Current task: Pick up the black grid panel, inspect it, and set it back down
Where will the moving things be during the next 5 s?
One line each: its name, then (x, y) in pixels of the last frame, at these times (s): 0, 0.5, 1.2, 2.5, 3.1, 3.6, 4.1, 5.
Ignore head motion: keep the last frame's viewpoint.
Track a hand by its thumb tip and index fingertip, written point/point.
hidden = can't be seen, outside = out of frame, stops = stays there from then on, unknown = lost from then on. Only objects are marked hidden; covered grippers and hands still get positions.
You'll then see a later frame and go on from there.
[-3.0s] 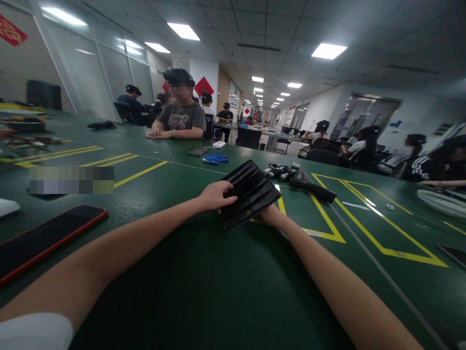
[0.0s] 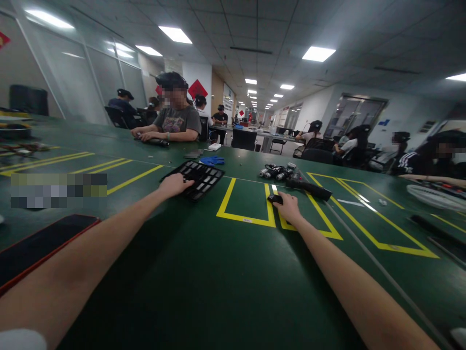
black grid panel: hidden (246, 201) (249, 204) (248, 204) (248, 204) (249, 202) (166, 173) (162, 177)
small black device: (277, 199) hidden hidden hidden hidden hidden (294, 198) (292, 198)
right hand: (275, 202)/(277, 194) (248, 212)/(245, 201) unknown

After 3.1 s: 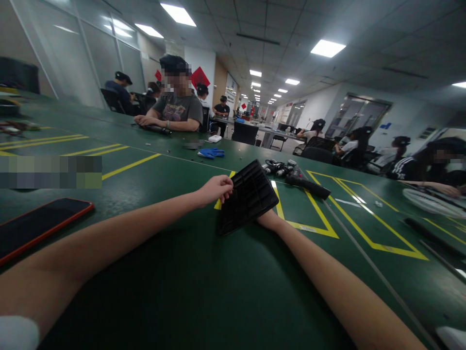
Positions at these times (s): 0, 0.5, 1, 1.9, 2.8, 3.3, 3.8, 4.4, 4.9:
black grid panel: (248, 197) (249, 196) (163, 161) (159, 165) (159, 165) (162, 166) (196, 177) (247, 191) (251, 198)
left hand: (233, 189)/(232, 188) (237, 202)/(233, 191) (174, 166)/(162, 168) (222, 188)/(225, 183) (209, 177)/(207, 178) (154, 154)/(152, 156) unknown
right hand: (247, 207)/(236, 200) (244, 208)/(240, 192) (291, 197)/(297, 186) (241, 203)/(240, 193) (290, 197)/(293, 191) (290, 196)/(293, 191) (289, 196)/(291, 191) (248, 205)/(245, 193) (247, 207)/(239, 195)

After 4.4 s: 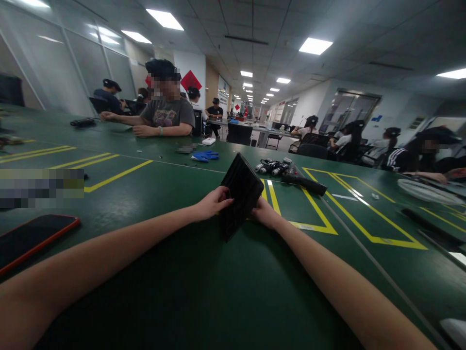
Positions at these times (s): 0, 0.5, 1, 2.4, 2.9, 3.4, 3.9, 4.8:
black grid panel: (240, 194) (245, 201) (245, 201) (244, 200) (244, 200) (243, 193) (170, 176) (166, 177)
left hand: (233, 201)/(232, 193) (221, 198)/(224, 194) (229, 199)/(229, 199) (231, 199)/(231, 199) (227, 192)/(226, 192) (230, 197)/(224, 191) (185, 177)/(171, 181) (246, 239)/(254, 226)
right hand: (243, 208)/(240, 196) (242, 210)/(233, 198) (241, 211)/(234, 199) (243, 210)/(233, 202) (244, 210)/(235, 200) (247, 208)/(241, 192) (290, 199)/(296, 186) (272, 193)/(275, 183)

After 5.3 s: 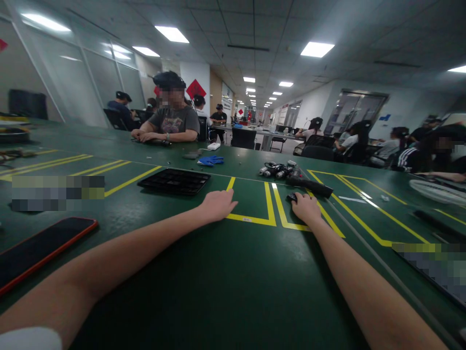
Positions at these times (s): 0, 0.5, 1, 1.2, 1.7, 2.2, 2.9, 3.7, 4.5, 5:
black grid panel: (175, 181) (175, 181) (175, 181) (214, 185) (240, 200) (252, 206) stops
small black device: (293, 200) (293, 200) (293, 198) (270, 197) hidden hidden hidden hidden hidden hidden
left hand: (238, 204)/(232, 201) (195, 166)/(199, 172) (183, 184)/(170, 186) (212, 188)/(202, 189) (236, 204)/(235, 197) (242, 210)/(238, 202) (233, 200)/(224, 203) (238, 199)/(231, 206) (236, 204)/(231, 211) (232, 197)/(229, 197)
right hand: (293, 200)/(295, 194) (293, 200)/(295, 194) (292, 200)/(295, 193) (268, 201)/(270, 192) (246, 213)/(242, 200) (248, 215)/(242, 198) stops

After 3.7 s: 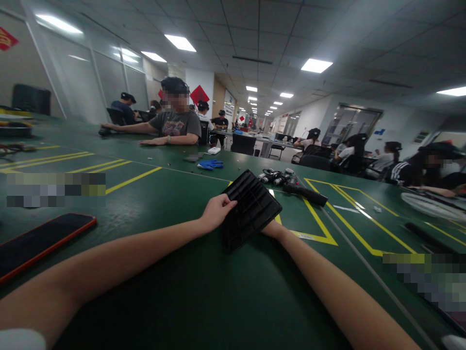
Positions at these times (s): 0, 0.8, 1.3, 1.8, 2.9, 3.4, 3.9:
black grid panel: (250, 209) (250, 209) (249, 210) (247, 207) (188, 187) stops
left hand: (237, 202)/(230, 209) (235, 206)/(230, 214) (231, 200)/(229, 200) (235, 209)/(230, 199) (224, 208)/(236, 200) (248, 250)/(254, 248) (228, 213)/(228, 212)

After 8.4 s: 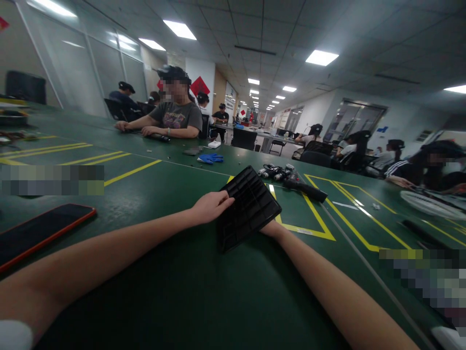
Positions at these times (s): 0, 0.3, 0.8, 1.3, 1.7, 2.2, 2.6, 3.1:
black grid panel: (248, 207) (248, 206) (248, 207) (245, 201) (189, 180) stops
left hand: (234, 201)/(227, 207) (236, 200)/(226, 209) (232, 198)/(228, 197) (232, 203)/(224, 195) (194, 181)/(176, 182) (222, 199)/(236, 188) (234, 209)/(241, 206) (237, 214)/(242, 213)

